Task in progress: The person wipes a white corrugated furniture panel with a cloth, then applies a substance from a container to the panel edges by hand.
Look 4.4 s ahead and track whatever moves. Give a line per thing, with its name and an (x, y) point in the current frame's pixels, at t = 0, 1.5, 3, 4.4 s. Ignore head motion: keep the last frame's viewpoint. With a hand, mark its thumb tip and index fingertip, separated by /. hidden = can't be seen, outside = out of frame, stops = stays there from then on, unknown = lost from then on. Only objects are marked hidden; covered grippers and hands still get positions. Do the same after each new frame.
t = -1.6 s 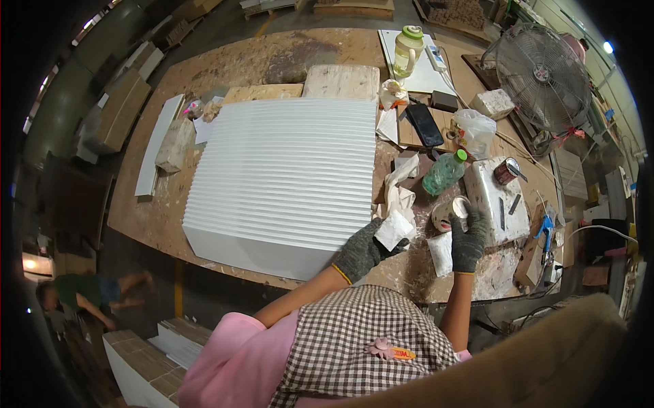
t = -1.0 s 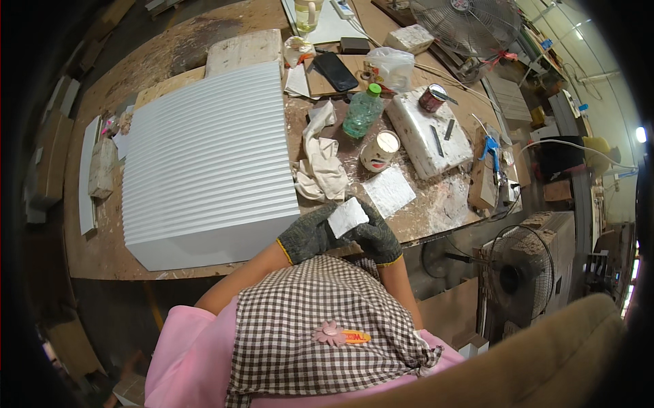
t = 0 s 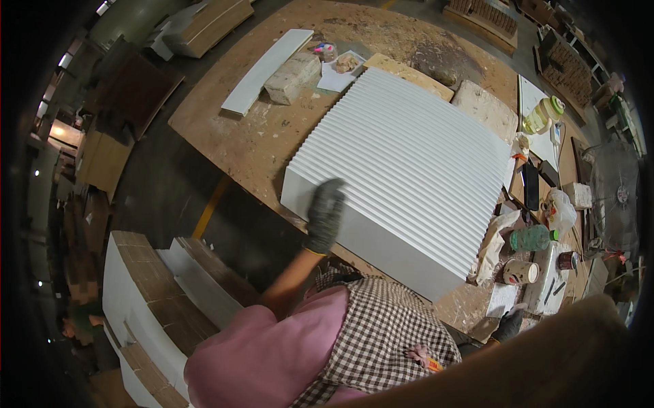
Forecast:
left hand: (343, 196)/(340, 185) (317, 164)/(314, 146) (312, 163)/(312, 145) (311, 162)/(310, 145)
right hand: (518, 309)/(518, 304) (432, 108)/(436, 103) (493, 145)/(498, 143) (487, 147)/(489, 144)

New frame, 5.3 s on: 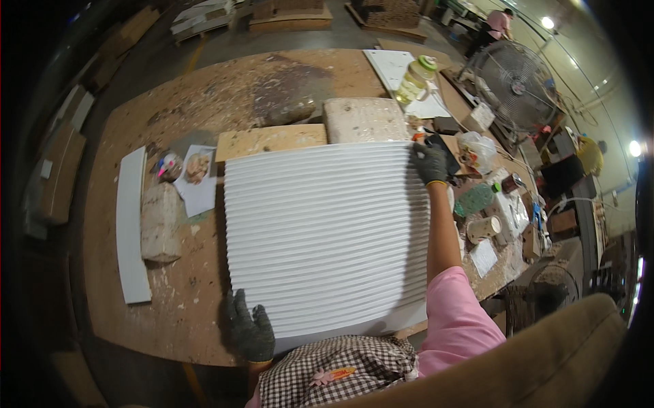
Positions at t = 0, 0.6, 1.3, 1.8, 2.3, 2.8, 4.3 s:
right hand: (413, 153)/(414, 146) (326, 170)/(327, 166) (374, 155)/(376, 152) (368, 156)/(371, 154) (322, 169)/(321, 165) (360, 167)/(360, 161) (289, 164)/(286, 158)

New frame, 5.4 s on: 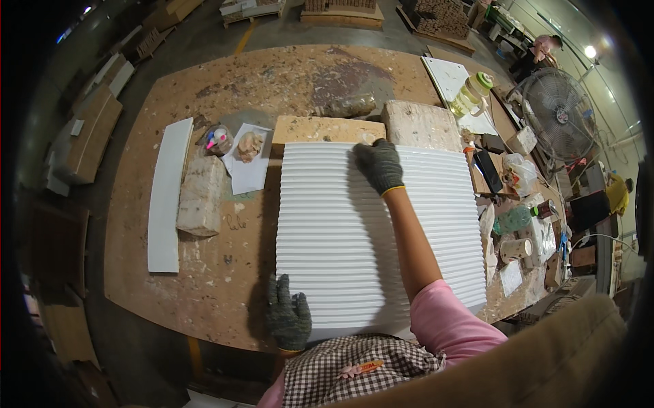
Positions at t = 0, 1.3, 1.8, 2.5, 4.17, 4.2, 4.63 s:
right hand: (364, 158)/(363, 154) (315, 131)/(314, 125) (346, 156)/(349, 155) (414, 163)/(417, 162) (389, 162)/(393, 162) (377, 160)/(381, 159) (416, 179)/(417, 180)

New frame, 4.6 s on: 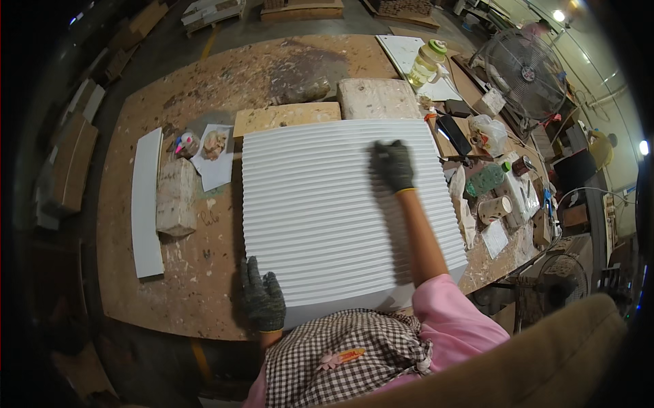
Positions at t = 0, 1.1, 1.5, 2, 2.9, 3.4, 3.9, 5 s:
small folded white cloth pad: hidden hidden hidden hidden hidden hidden (454, 183) (449, 248)
left hand: (268, 275)/(253, 258) (266, 275)/(249, 260) (268, 275)/(251, 259) (267, 275)/(250, 260) (274, 273)/(255, 259) (274, 268)/(255, 255) (272, 266)/(250, 253) (445, 269)/(437, 247)
right hand: (374, 151)/(377, 152) (364, 162)/(367, 158) (425, 152)/(430, 152) (313, 154)/(317, 154) (327, 153)/(328, 147) (378, 153)/(379, 147) (439, 188)/(436, 178) (460, 258)/(455, 236)

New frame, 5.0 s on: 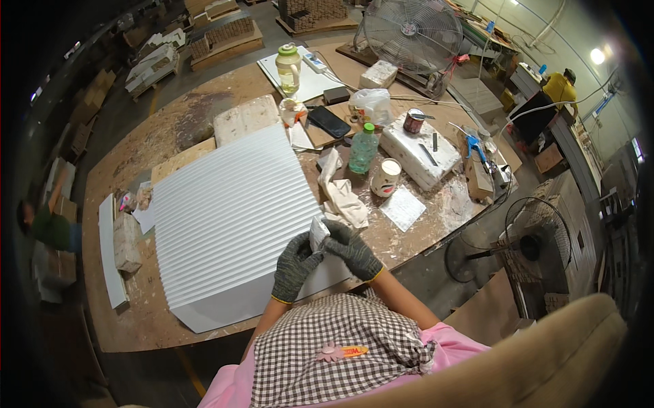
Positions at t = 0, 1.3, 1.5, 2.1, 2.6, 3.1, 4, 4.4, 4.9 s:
paper cup with red print: (385, 177) (385, 177) (385, 177) (385, 177) (385, 177) (385, 177) (385, 177) (385, 177) (375, 231)
small folded white cloth pad: (319, 233) (340, 210) (340, 211) (361, 189) (358, 185) (361, 180) (363, 183) (355, 190) (325, 206)
small thin spatula: hidden hidden hidden hidden (398, 180) (397, 180) (383, 181) (398, 175) (394, 177)
left hand: (320, 256)/(311, 235) (343, 224)/(327, 202) (342, 227)/(324, 203) (361, 203)/(347, 181) (358, 197)/(347, 177) (365, 190)/(356, 173) (364, 197)/(357, 176) (357, 203)/(347, 183) (328, 221)/(313, 199)
right hand: (328, 240)/(326, 219) (381, 178)/(384, 169) (386, 177)/(386, 170) (400, 182)/(395, 176) (408, 183)/(409, 179) (403, 181)/(404, 174) (400, 182)/(399, 177) (406, 175)/(408, 169) (384, 240)/(374, 216)

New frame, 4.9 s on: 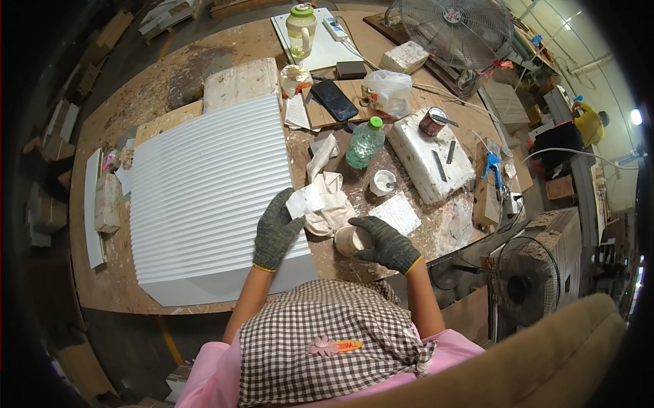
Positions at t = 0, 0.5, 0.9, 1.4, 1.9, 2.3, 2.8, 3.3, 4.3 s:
paper cup with red print: (354, 242) (388, 180) (381, 186) stops
small folded white cloth pad: (304, 202) (304, 210) (308, 232) (275, 245) (206, 235) hidden hidden hidden hidden
left hand: (303, 219)/(292, 191) (307, 228)/(292, 201) (309, 249)/(295, 221) (273, 265)/(254, 236) (163, 273)/(146, 262) (160, 262)/(152, 252) stops
right hand: (362, 253)/(356, 225) (395, 178)/(409, 154) (382, 173)/(397, 150) (283, 263)/(276, 233) (207, 249)/(211, 223) (166, 228)/(164, 219) (158, 225)/(154, 218) (166, 236)/(165, 227) (158, 227)/(157, 220)

